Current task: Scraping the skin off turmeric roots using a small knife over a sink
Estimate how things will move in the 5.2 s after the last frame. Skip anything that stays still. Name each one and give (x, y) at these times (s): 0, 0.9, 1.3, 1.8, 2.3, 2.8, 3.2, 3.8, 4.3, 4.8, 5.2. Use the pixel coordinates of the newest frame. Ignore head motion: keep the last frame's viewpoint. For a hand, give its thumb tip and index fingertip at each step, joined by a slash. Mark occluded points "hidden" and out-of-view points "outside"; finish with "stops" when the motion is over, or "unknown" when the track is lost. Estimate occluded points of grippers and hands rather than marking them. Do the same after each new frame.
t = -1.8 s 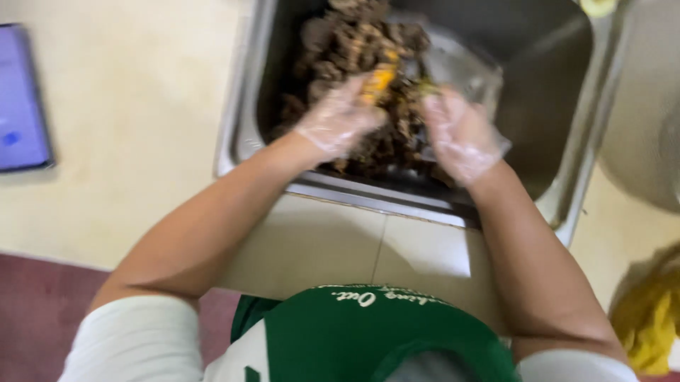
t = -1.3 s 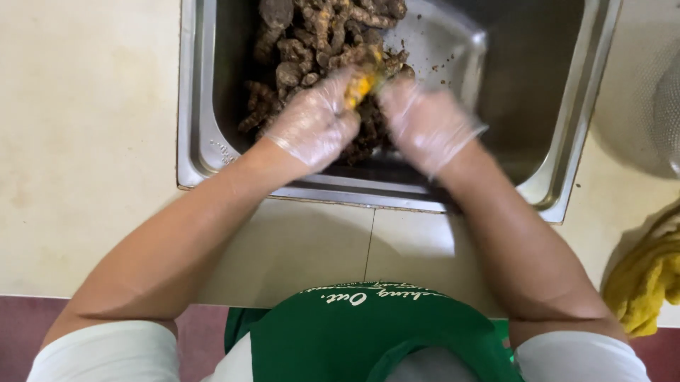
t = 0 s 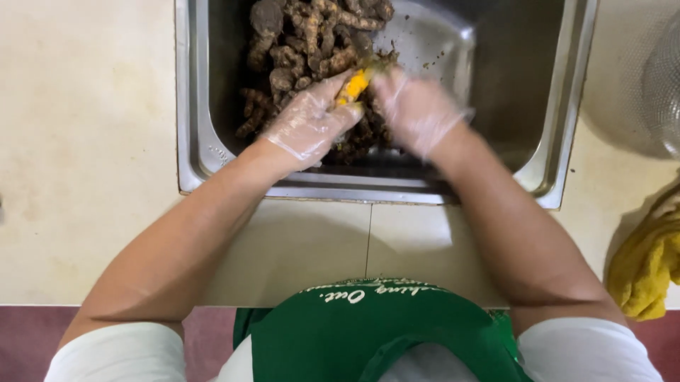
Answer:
peeled orange turmeric root: (355, 85) (354, 86) (359, 84) (359, 88) (348, 75) (350, 88) (343, 75) (347, 94) (351, 101) (353, 98) (353, 88)
small paring knife: (373, 66) (387, 51) (406, 43) (421, 37) (340, 100) (360, 79) (339, 91) (350, 90) (352, 81) (355, 78) (383, 53)
left hand: (358, 112)/(369, 84) (354, 113)/(357, 74) (357, 115)/(355, 74) (361, 103)/(362, 75) (349, 118)/(349, 59) (352, 113)/(362, 89) (342, 113)/(365, 82) (348, 118)/(355, 114) (358, 118)/(368, 106) (357, 121)/(365, 108) (359, 114)/(363, 71)
right hand: (373, 79)/(386, 106) (390, 72)/(402, 90) (404, 60)/(408, 85) (420, 61)/(431, 60) (354, 110)/(390, 37) (364, 92)/(380, 33) (353, 103)/(375, 36) (359, 101)/(369, 47) (362, 92)/(374, 42) (364, 91)/(374, 49) (394, 76)/(388, 68)

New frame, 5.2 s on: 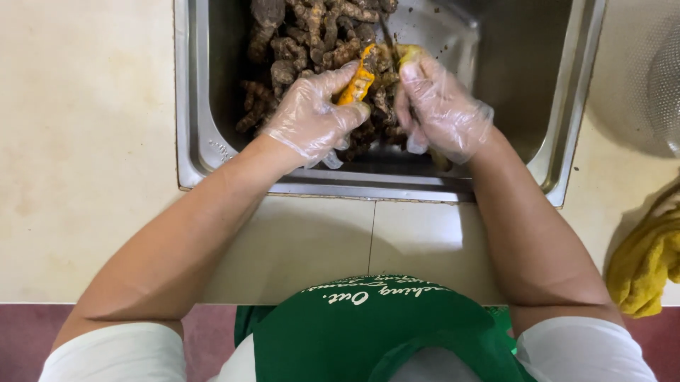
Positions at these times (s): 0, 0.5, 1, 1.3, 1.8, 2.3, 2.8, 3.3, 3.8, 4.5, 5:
peeled orange turmeric root: (359, 81) (367, 88) (366, 100) (366, 107) (363, 108) (364, 108) (363, 109) (363, 96) (362, 89) (363, 101) (354, 68)
small paring knife: (391, 45) (396, 42) (399, 59) (397, 64) (385, 72) (393, 64) (374, 74) (386, 63) (387, 58) (374, 85) (379, 82)
left hand: (365, 108)/(370, 63) (369, 113)/(374, 75) (367, 125)/(387, 87) (367, 131)/(385, 97) (366, 129)/(386, 101) (363, 129)/(376, 96) (365, 129)/(373, 100) (375, 115)/(368, 73) (363, 112)/(371, 99) (356, 124)/(366, 115) (354, 97)/(369, 65)
right hand: (402, 69)/(395, 60) (399, 62)/(407, 70) (374, 96)/(409, 78) (374, 96)/(395, 92) (376, 92)/(402, 96) (377, 90)/(407, 85) (373, 95)/(394, 97) (359, 119)/(406, 80) (355, 108)/(409, 81) (360, 111)/(377, 117) (376, 96)/(376, 59)

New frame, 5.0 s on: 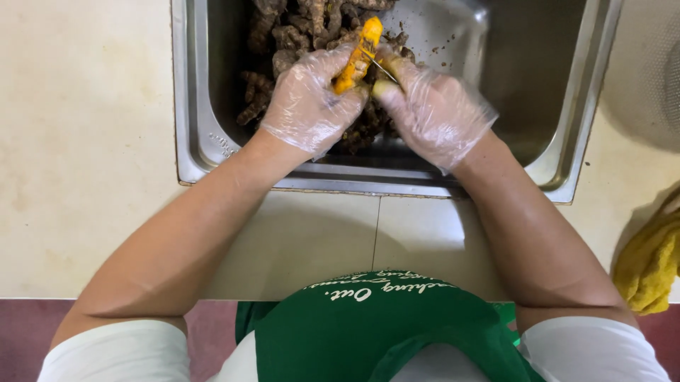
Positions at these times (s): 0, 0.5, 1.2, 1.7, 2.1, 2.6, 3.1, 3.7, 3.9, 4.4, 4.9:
peeled orange turmeric root: (359, 57) (363, 62) (369, 80) (369, 78) (370, 75) (366, 63) (364, 75) (369, 83) (370, 87) (370, 88) (368, 75)
small paring knife: (385, 72) (366, 72) (378, 68) (376, 69) (373, 59) (402, 53) (395, 50) (392, 74) (389, 84) stops
left hand: (359, 88)/(375, 54) (355, 99)/(365, 52) (364, 103)/(374, 54) (365, 105)/(378, 63) (368, 99)/(372, 76) (376, 93)/(380, 55) (364, 104)/(371, 60) (354, 113)/(366, 76) (354, 116)/(364, 85) (358, 110)/(375, 99) (360, 108)/(380, 80)
right hand: (382, 87)/(382, 48) (381, 87)/(395, 36) (391, 81)/(393, 23) (389, 83)/(386, 26) (388, 78)/(396, 18) (418, 65)/(394, 53) (401, 69)/(411, 69) (368, 105)/(410, 71) (369, 109)/(398, 80) (376, 108)/(408, 104) (378, 98)/(404, 87)

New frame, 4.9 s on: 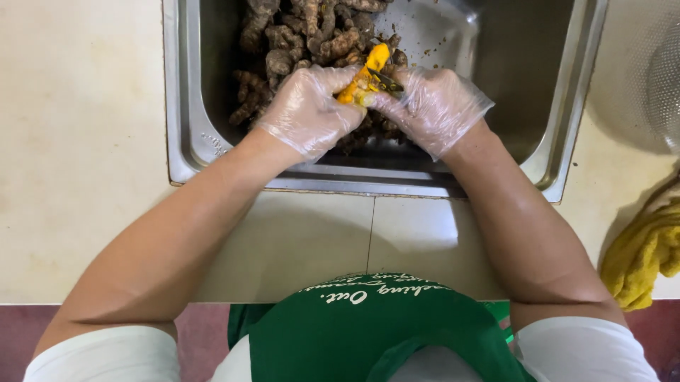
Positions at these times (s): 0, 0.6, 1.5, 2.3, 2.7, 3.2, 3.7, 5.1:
peeled orange turmeric root: (363, 77) (366, 62) (367, 67) (364, 87) (331, 62) (321, 57) (309, 53) (303, 53)
small paring knife: (387, 83) (397, 60) (376, 73) (495, 68) (483, 55) (424, 46) hidden (375, 64)
small orange turmeric piece: hidden hidden hidden (479, 36) (441, 53) (379, 62) (370, 60) (373, 55)
left hand: (356, 110)/(375, 82) (375, 96)/(379, 44) (362, 102)/(373, 49) (363, 106)/(381, 56) (368, 92)/(352, 63) (374, 77)/(377, 60) (365, 66)/(370, 42) (358, 63)/(363, 43)
right hand: (373, 100)/(399, 89) (374, 89)/(410, 53) (385, 75)/(420, 5) (503, 20)/(455, 39) (461, 57)/(429, 38) (388, 61)/(371, 40) (376, 100)/(395, 11) (385, 78)/(390, 19)

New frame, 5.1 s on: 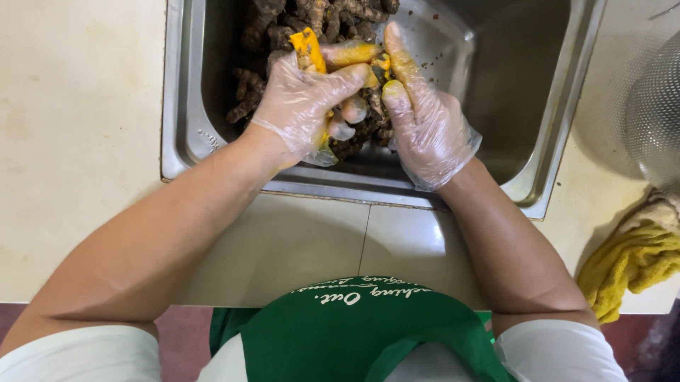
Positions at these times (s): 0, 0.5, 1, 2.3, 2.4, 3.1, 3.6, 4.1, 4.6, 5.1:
peeled orange turmeric root: (311, 59) (320, 63) (319, 67) (318, 66) (316, 67) (318, 66) (316, 65) (320, 70) (317, 63) (322, 72)
small paring knife: (381, 76) (376, 85) (375, 91) (377, 94) (374, 93) (379, 87) (375, 90) (389, 74) (378, 84) (378, 68)
left hand: (366, 75)/(370, 55) (370, 88)/(373, 70) (369, 82)/(376, 67) (368, 88)/(376, 66) (367, 87)/(374, 65) (369, 90)/(376, 70) (369, 86)/(372, 62) (373, 86)/(375, 61) (368, 80)/(365, 62) (369, 78)/(367, 53)
right hand: (391, 91)/(399, 35) (384, 101)/(392, 44) (385, 104)/(397, 39) (385, 103)/(404, 38) (383, 105)/(401, 38) (386, 102)/(401, 42) (384, 103)/(397, 41) (394, 87)/(394, 40) (388, 99)/(391, 43) (384, 90)/(384, 44)

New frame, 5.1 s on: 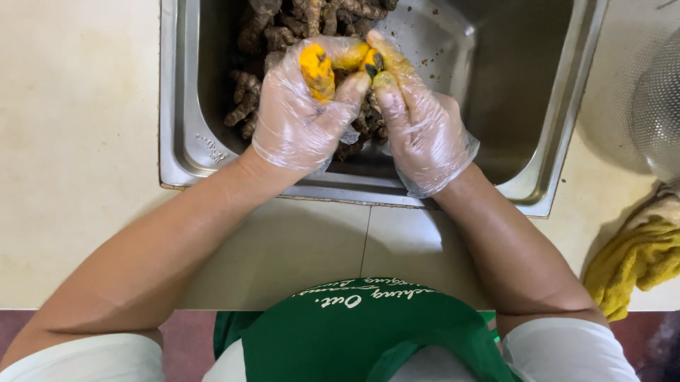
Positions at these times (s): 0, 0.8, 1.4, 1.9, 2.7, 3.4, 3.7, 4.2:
peeled orange turmeric root: (318, 73) (328, 83) (354, 109) (328, 73) (327, 79) (327, 73) (336, 86) (330, 76)
small paring knife: (375, 68) hidden hidden (383, 102) (375, 91) (375, 101) (382, 90) (378, 99)
small orange turmeric piece: (371, 60) (381, 76) (386, 96) (385, 84) (384, 86) (383, 91) stops
left hand: (365, 78)/(363, 53) (369, 92)/(365, 66) (389, 107)/(385, 88) (372, 89)/(378, 73) (372, 100)/(373, 75) (368, 109)/(368, 80) (379, 107)/(370, 94) (371, 108)/(371, 91)
right hand: (382, 90)/(381, 44) (383, 98)/(382, 41) (398, 82)/(389, 73) (381, 115)/(394, 40) (382, 104)/(382, 58) (379, 116)/(382, 54) (385, 107)/(382, 76) (385, 111)/(376, 74)

